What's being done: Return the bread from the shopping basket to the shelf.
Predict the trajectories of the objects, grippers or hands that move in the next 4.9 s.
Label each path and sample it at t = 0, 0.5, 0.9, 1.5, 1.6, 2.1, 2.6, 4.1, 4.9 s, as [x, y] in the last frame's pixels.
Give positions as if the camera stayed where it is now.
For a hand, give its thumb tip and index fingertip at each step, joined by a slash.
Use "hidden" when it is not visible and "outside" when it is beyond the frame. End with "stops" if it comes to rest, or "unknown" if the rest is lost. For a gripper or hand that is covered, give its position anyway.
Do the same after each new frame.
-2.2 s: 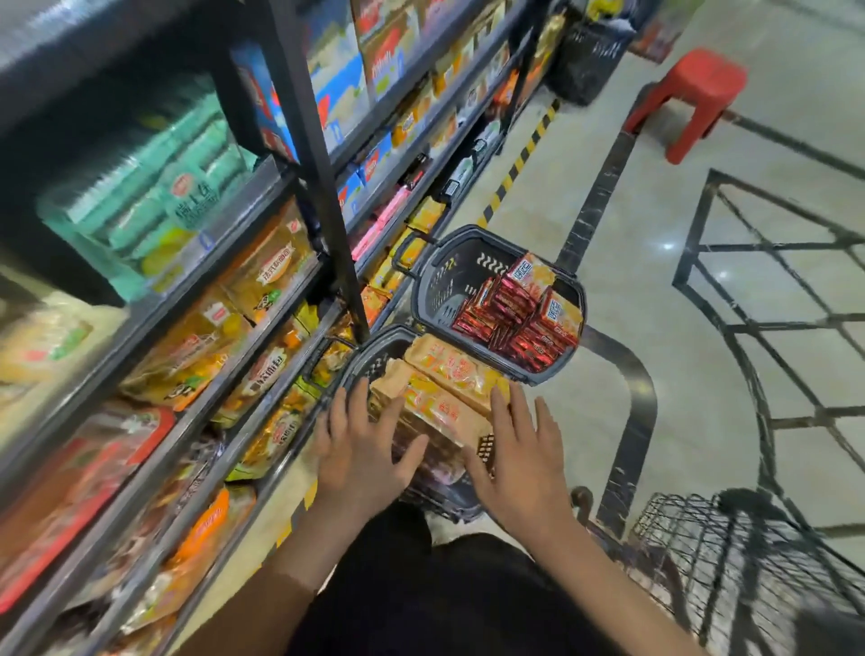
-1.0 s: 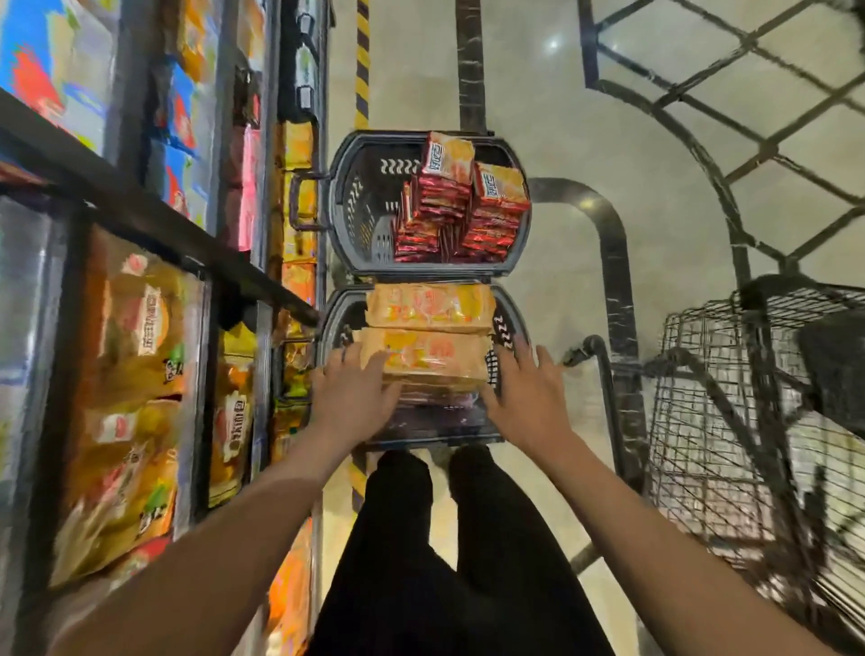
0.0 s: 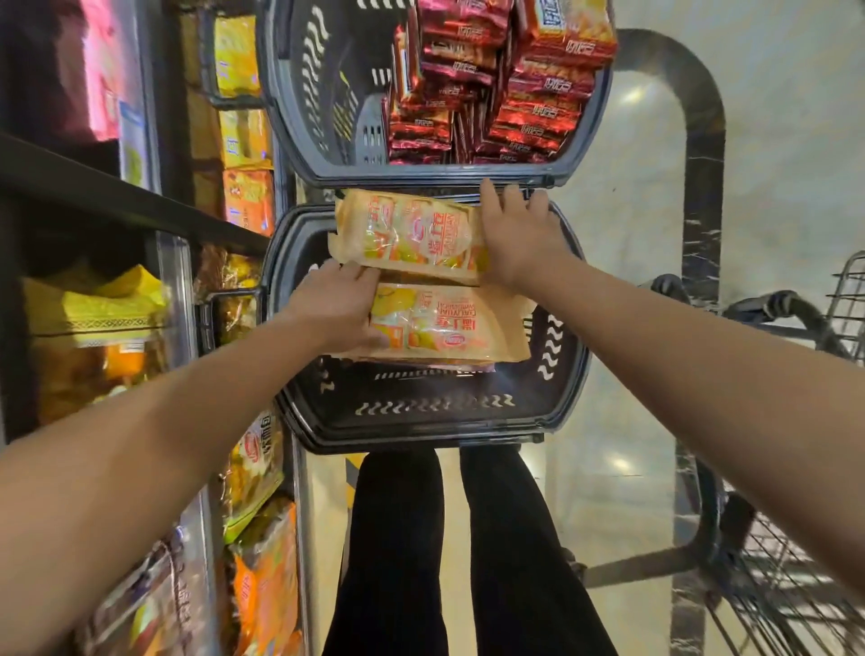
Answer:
tan Swiss roll bread pack: [430, 322] [414, 350] [366, 400] [114, 483] outside hidden hidden hidden hidden
tan Swiss roll bread pack: [426, 238] [429, 250] [472, 275] [540, 407] hidden hidden hidden hidden hidden
left hand: [390, 343]/[372, 276] [388, 381]/[374, 311] [360, 436]/[344, 407] [200, 612]/[190, 522] outside/[64, 548] unknown
right hand: [487, 269]/[492, 181] [482, 306]/[498, 227] [481, 341]/[542, 276] [455, 614]/[643, 420] outside/[768, 482] unknown

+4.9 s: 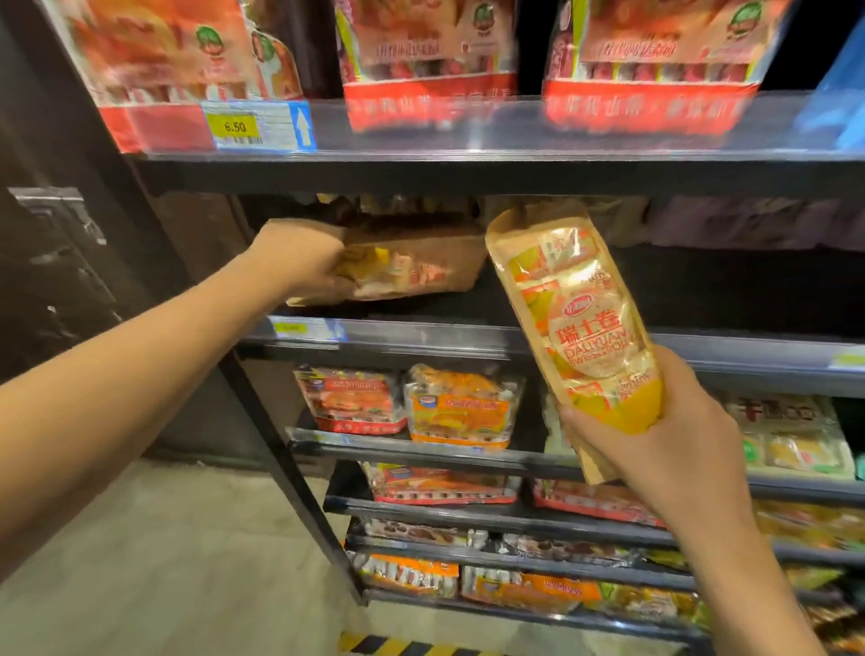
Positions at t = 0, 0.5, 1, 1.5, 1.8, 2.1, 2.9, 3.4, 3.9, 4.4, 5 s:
tan Swiss roll bread pack: [392, 266] [388, 257] [384, 239] [385, 229] [385, 227] [386, 227] [385, 230] stops
tan Swiss roll bread pack: [578, 335] [513, 318] [509, 338] [505, 336] [518, 331] [574, 309] [564, 257] [556, 256] [553, 243] [558, 234] [556, 235]
left hand: [360, 289]/[328, 261] [370, 283]/[402, 248] [395, 275]/[390, 264] [421, 278]/[409, 261] [424, 272]/[409, 256] [426, 263]/[415, 249] [476, 355]/[449, 329] [477, 353]/[451, 323] [478, 359]/[453, 322] [469, 353]/[451, 319] [428, 255]/[417, 251]
right hand: [562, 412]/[611, 350] [525, 409]/[568, 336] [519, 436]/[570, 358] [515, 429]/[574, 351] [531, 427]/[587, 348] [604, 395]/[654, 308] [613, 312]/[635, 285] [575, 284]/[583, 259] [536, 279]/[550, 286] [532, 280]/[531, 231] [555, 285]/[585, 295]

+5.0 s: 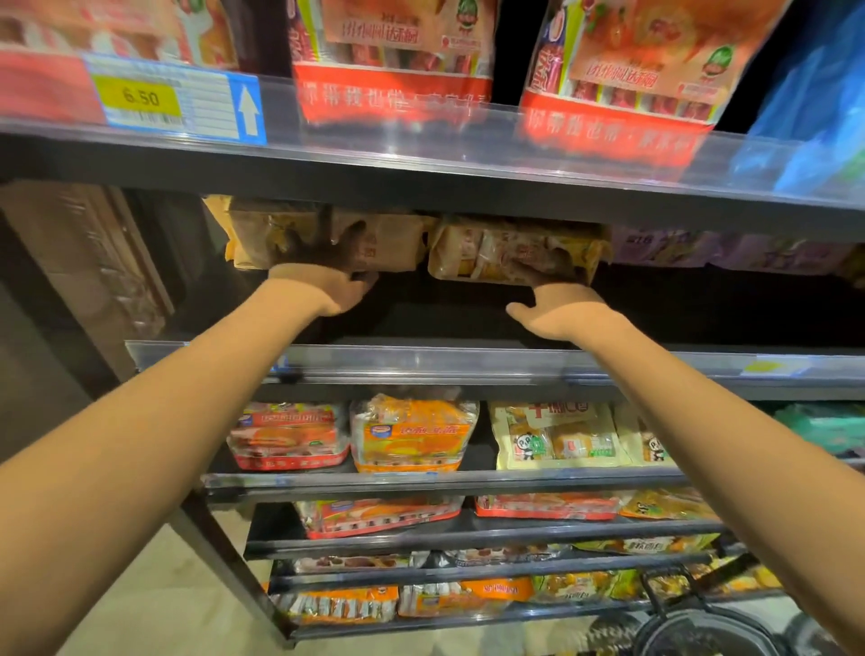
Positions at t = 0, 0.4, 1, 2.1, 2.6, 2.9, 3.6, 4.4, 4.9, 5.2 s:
left hand: [382, 269]/[365, 262] [367, 281]/[355, 224] [529, 341]/[488, 296] outside outside outside outside outside outside outside
right hand: [512, 301]/[538, 311] [489, 294]/[518, 297] [557, 330]/[565, 295] outside outside outside outside outside outside outside

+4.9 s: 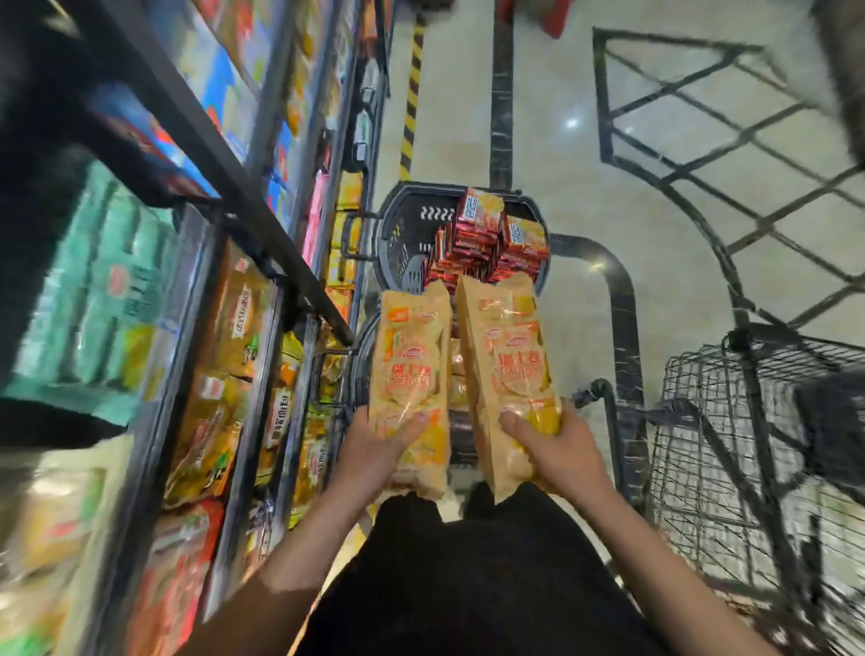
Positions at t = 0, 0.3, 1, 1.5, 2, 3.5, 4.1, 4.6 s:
tan Swiss roll bread pack: [411, 385] [398, 371] outside outside hidden hidden hidden hidden
tan Swiss roll bread pack: [510, 379] [520, 353] [404, 546] outside hidden hidden hidden hidden
left hand: [430, 417]/[404, 406] [436, 413]/[402, 394] outside outside unknown
right hand: [502, 419]/[527, 404] [516, 395]/[533, 365] [477, 643]/[445, 545] outside unknown

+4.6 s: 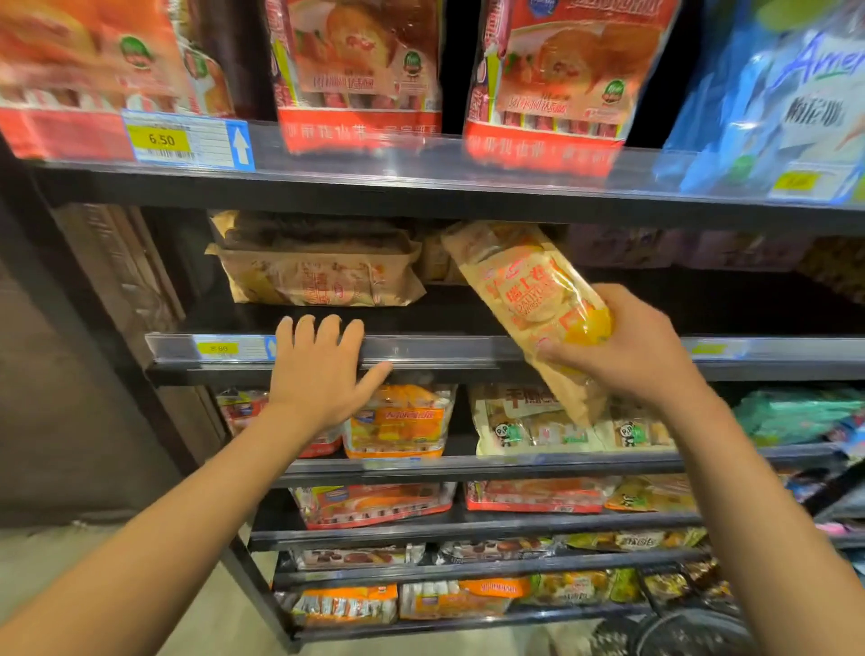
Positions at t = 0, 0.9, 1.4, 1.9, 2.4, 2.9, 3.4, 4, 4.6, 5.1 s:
tan Swiss roll bread pack: [538, 308] [509, 279] [503, 282] stops
left hand: [385, 365]/[348, 339] [390, 372]/[350, 343] [389, 375]/[352, 344] [385, 372]/[352, 341] [415, 360]/[394, 323] [611, 463]/[579, 423] outside/[795, 629] outside outside outside
right hand: [538, 350]/[571, 304] [533, 287]/[554, 259] [536, 304]/[537, 305] [517, 300]/[530, 292] [516, 320]/[529, 303] [638, 452]/[646, 418] outside outside outside outside

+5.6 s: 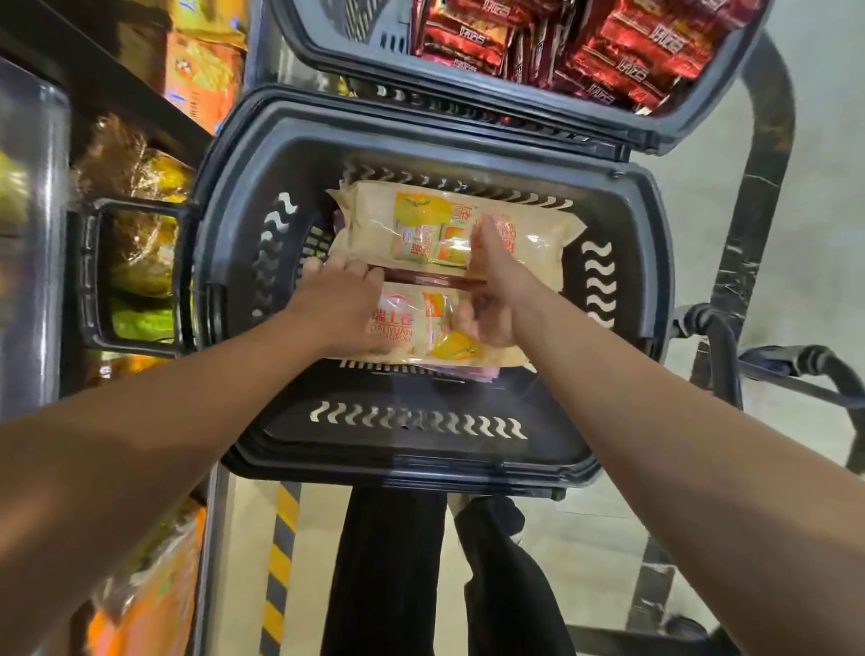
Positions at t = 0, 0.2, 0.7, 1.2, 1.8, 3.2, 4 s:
tan Swiss roll bread pack: [419, 325] [413, 330] [417, 390] [418, 484] hidden hidden hidden
tan Swiss roll bread pack: [453, 235] [455, 235] [546, 284] outside hidden hidden hidden
left hand: [397, 347]/[376, 282] [400, 360]/[373, 301] [436, 390]/[385, 336] [412, 487]/[323, 441] unknown
right hand: [484, 218]/[446, 274] [466, 219]/[435, 264] [519, 262]/[506, 289] [779, 354]/[744, 359] unknown

